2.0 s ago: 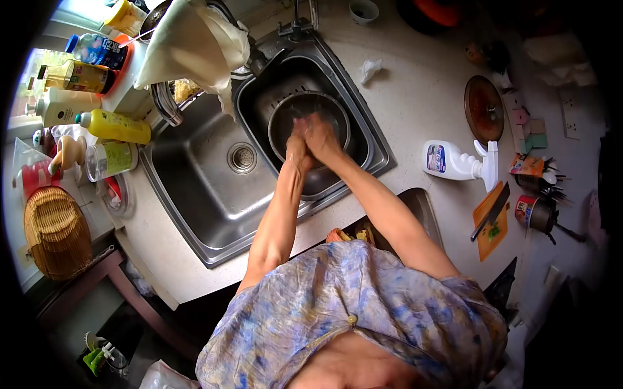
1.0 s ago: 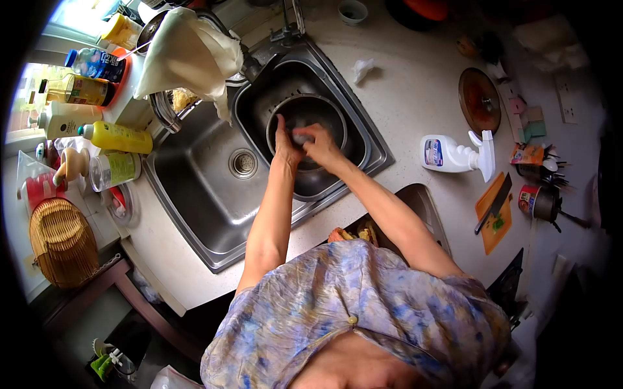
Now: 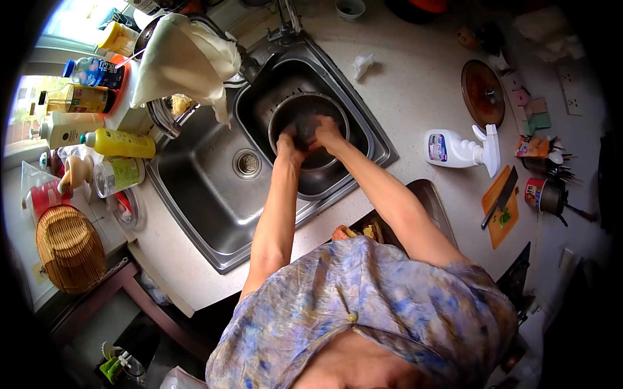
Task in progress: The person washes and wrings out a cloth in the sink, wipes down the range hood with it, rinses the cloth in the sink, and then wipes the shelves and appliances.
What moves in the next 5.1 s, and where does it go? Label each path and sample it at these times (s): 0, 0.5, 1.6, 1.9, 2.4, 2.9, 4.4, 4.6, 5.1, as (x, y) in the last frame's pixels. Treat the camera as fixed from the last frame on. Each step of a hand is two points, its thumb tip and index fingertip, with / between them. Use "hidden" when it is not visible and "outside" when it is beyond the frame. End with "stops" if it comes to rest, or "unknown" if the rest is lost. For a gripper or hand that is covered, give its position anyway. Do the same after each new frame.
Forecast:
gray dishcloth: (304, 130) (302, 133) (302, 132) (309, 144) (306, 134) (305, 137) (302, 137) (296, 134) (305, 136)
left hand: (289, 123)/(298, 122) (278, 122)/(291, 112) (281, 124)/(291, 120) (281, 118)/(301, 116) (292, 115)/(307, 116) (279, 126)/(296, 124) (300, 125)/(307, 125) (283, 121)/(305, 122) (282, 120)/(293, 123)
right hand: (313, 134)/(310, 122) (333, 160)/(327, 157) (320, 142)/(311, 118) (305, 137)/(296, 134) (300, 127)/(305, 125) (313, 135)/(310, 123) (297, 129)/(305, 126) (295, 146)/(301, 142) (315, 138)/(312, 126)

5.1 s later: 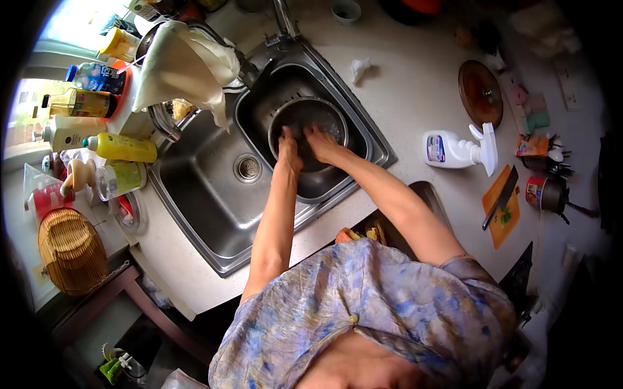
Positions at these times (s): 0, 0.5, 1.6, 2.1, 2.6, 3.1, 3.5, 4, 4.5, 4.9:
gray dishcloth: (303, 139) (299, 151) (296, 147) (303, 136) (301, 137) (297, 140) (298, 135) (305, 140) (299, 144) (237, 187)
left hand: (281, 124)/(291, 126) (281, 117)/(301, 119) (279, 123)/(298, 119) (279, 125)/(296, 132) (282, 117)/(301, 122) (297, 133)/(305, 132) (315, 154)/(314, 146) (306, 145)/(299, 143) (294, 146)/(282, 138) (215, 183)/(239, 175)
right hand: (313, 140)/(310, 128) (287, 164)/(290, 148) (290, 171)/(290, 158) (307, 132)/(314, 127) (308, 142)/(304, 134) (321, 145)/(306, 134) (307, 144)/(283, 135) (309, 140)/(308, 135) (314, 150)/(319, 139) (333, 144)/(338, 145)

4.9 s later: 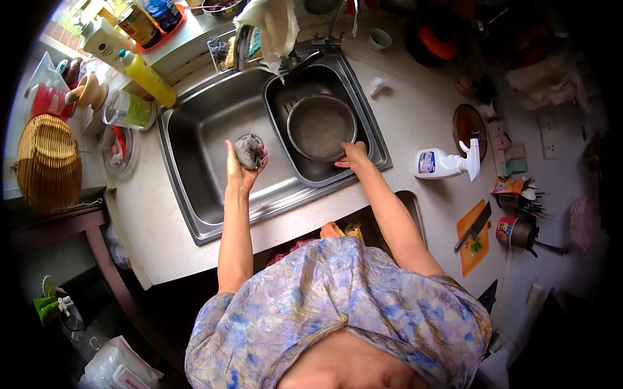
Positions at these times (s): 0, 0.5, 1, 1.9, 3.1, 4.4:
gray dishcloth: (249, 152) (232, 178) (221, 180) (194, 213) (243, 193) (228, 199)
stainless steel bowl: (321, 127) (322, 123) (308, 124) (230, 153) (238, 142) (222, 151)
left hand: (230, 141)/(255, 141) (218, 173)/(231, 165) (205, 175)/(217, 168) (175, 202)/(185, 205) (233, 177)/(243, 175) (214, 185)/(201, 182)
right hand: (342, 141)/(344, 145) (338, 141)/(339, 141) (333, 140)/(333, 140) (248, 155)/(247, 131) (309, 61)/(314, 52) (319, 52)/(316, 51)

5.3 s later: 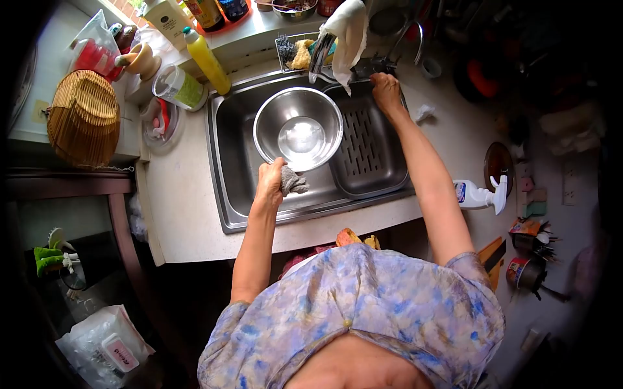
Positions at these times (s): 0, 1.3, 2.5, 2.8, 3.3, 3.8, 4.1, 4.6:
gray dishcloth: (292, 181) (291, 191) stops
stainless steel bowl: (298, 129) (297, 142) stops
left hand: (284, 160)/(289, 162) (284, 170)/(291, 173) (284, 171)/(289, 175) (285, 173)/(290, 177) (284, 174)/(290, 176) (285, 175)/(290, 177) (286, 175)/(291, 177) (283, 170)/(286, 173)
right hand: (376, 78)/(373, 77) (374, 83)/(370, 79) (374, 82)/(370, 79) (374, 82)/(369, 79) (372, 82)/(370, 79) (373, 82)/(370, 79) (372, 82)/(370, 79) (353, 104)/(367, 92)

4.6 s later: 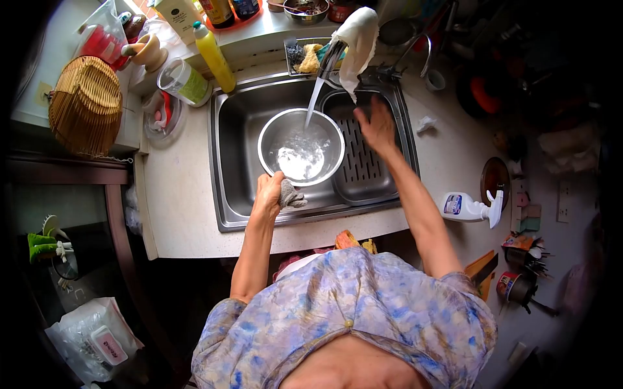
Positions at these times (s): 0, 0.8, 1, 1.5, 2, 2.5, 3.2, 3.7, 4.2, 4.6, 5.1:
gray dishcloth: (290, 195) (270, 175) (264, 149) (315, 99) (375, 113) (368, 125) (355, 159) (369, 158) stops
stainless steel bowl: (301, 148) (314, 133) (317, 132) (333, 137) (366, 147) (363, 151) stops
chrome swivel faucet: (330, 58) (330, 58) (330, 58) (336, 61) (383, 75) (393, 79) stops
white towel: (358, 45) (358, 45) (358, 45) (358, 45) (379, 47) (383, 45) (383, 45) (383, 45) (383, 45) (383, 52) (379, 53)
left hand: (284, 172)/(286, 175) (256, 143)/(266, 148) (258, 114)/(262, 108) (333, 68)/(331, 64) (389, 80)/(385, 82) (368, 90)/(372, 93) (343, 149)/(352, 149) (348, 151)/(350, 150) (329, 151)/(339, 154) (325, 156)/(332, 158) (322, 158)/(330, 159)
right hand: (357, 111)/(371, 100) (343, 148)/(340, 151) (346, 148)/(343, 151) (360, 156)/(358, 159) (386, 166)/(388, 169) (378, 169)/(380, 170) (381, 161)/(396, 158) (377, 159)/(378, 149) (383, 123)/(378, 123) (396, 87)/(386, 84) (400, 76)/(392, 75)

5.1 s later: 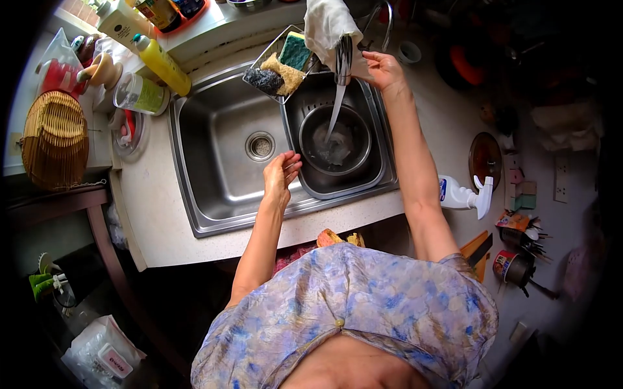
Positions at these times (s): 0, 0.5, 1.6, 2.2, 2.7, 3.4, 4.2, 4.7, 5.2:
gray dishcloth: (335, 144) (335, 144) (339, 136) (336, 138) (333, 140) (333, 136) (332, 136) (341, 132) (336, 131)
left hand: (282, 154)/(292, 153) (286, 152)/(294, 153) (321, 135)/(324, 133) (313, 120)/(326, 123) (323, 120)/(335, 129) (314, 123)/(326, 127) (318, 120)/(320, 121) (322, 114)/(339, 128) (344, 143)/(344, 138)
right hand: (364, 52)/(356, 51) (366, 42)/(358, 42) (350, 125)/(353, 114) (343, 143)/(341, 131) (325, 141)/(333, 136) (334, 144)/(332, 134) (341, 142)/(344, 133) (349, 137)/(346, 129) (360, 143)/(346, 125)

